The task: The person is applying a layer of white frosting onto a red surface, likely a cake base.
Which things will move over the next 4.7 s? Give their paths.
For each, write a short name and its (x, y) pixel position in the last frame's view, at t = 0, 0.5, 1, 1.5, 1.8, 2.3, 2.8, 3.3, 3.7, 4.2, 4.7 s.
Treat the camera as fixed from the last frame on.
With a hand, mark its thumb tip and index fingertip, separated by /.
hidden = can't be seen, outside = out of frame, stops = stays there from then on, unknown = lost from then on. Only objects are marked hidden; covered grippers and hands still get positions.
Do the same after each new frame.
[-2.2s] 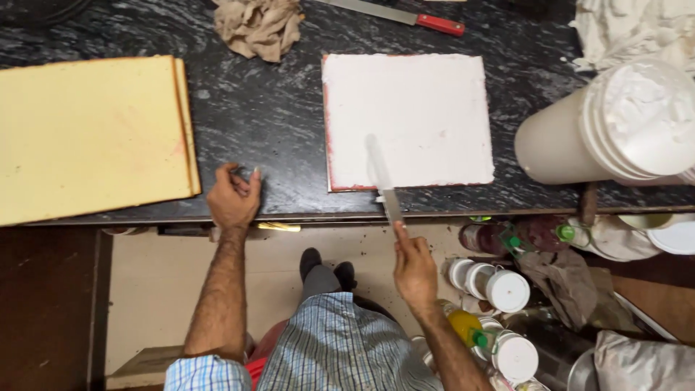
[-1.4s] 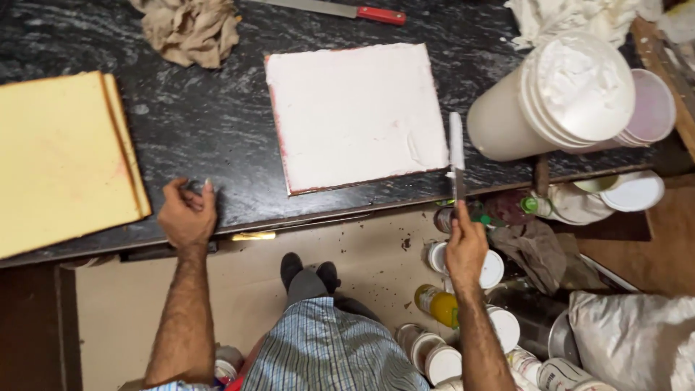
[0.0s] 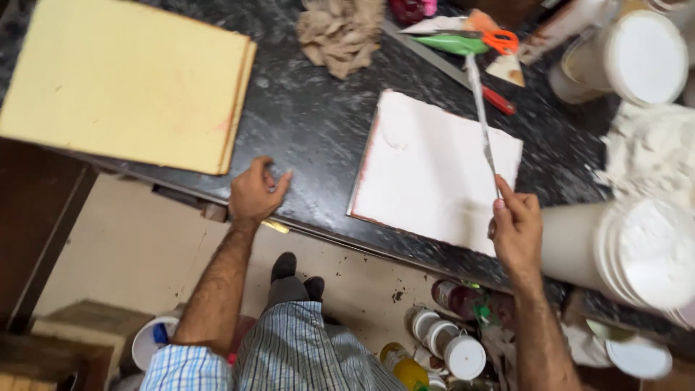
blue-handled palette knife: (489, 152) outside outside (671, 280) (649, 306) outside (669, 275) (457, 150) (435, 203) (445, 146) (436, 227)
left hand: (288, 175)/(269, 162) (275, 173)/(258, 168) (278, 168)/(260, 164) (279, 169)/(260, 161) (272, 171)/(256, 166) (279, 173)/(262, 168) (292, 171)/(274, 157) stops
right hand: (497, 202)/(500, 181) outside (678, 320)/(679, 311) (629, 315)/(655, 300) (614, 351)/(637, 329) outside (634, 317)/(639, 286) (467, 180)/(457, 159) (465, 228)/(448, 211) (463, 179)/(452, 163) (470, 260)/(452, 236)

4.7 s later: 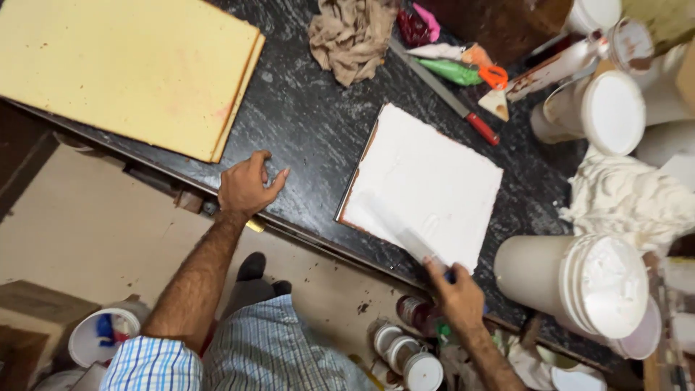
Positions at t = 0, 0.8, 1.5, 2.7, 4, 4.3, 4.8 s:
blue-handled palette knife: (417, 247) (429, 204) (540, 274) (388, 266) (498, 246) (560, 201) (429, 159)
left hand: (286, 173)/(269, 158) (279, 166)/(263, 152) (274, 169)/(258, 157) stops
right hand: (445, 282)/(432, 257) (452, 206)/(429, 197) (557, 292)/(528, 269) (393, 313)/(405, 291) (500, 250)/(494, 240) (577, 219)/(564, 197) (446, 182)/(434, 156)

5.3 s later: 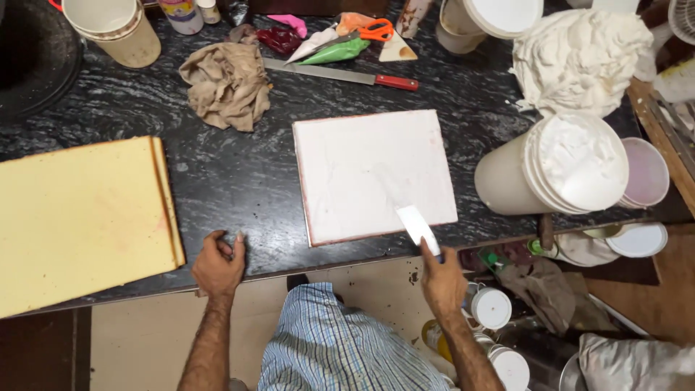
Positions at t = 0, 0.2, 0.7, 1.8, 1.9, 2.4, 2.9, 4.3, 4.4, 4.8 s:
blue-handled palette knife: (415, 225) (460, 212) (336, 194) (437, 224) (418, 238) (460, 210) (516, 196) (592, 150) stops
white-frosted rectangular cake: (375, 175) (375, 175) (375, 175) (375, 175) (375, 175) (375, 175) (375, 175) (361, 182) stops
left hand: (241, 236)/(223, 233) (240, 236)/(221, 233) (237, 236)/(220, 234) (238, 237)/(221, 235) (237, 237)/(220, 235) (235, 235)/(219, 234) (237, 237)/(217, 233) (278, 243)/(252, 231) (272, 244)/(252, 231) (227, 267)/(213, 248)
right hand: (427, 263)/(425, 239) (449, 250)/(454, 228) (354, 231)/(348, 210) (439, 263)/(440, 242) (426, 279)/(424, 257) (466, 249)/(462, 229) (510, 273)/(517, 246) (443, 252)/(459, 210) (452, 254)/(461, 211) (543, 230)/(592, 208)

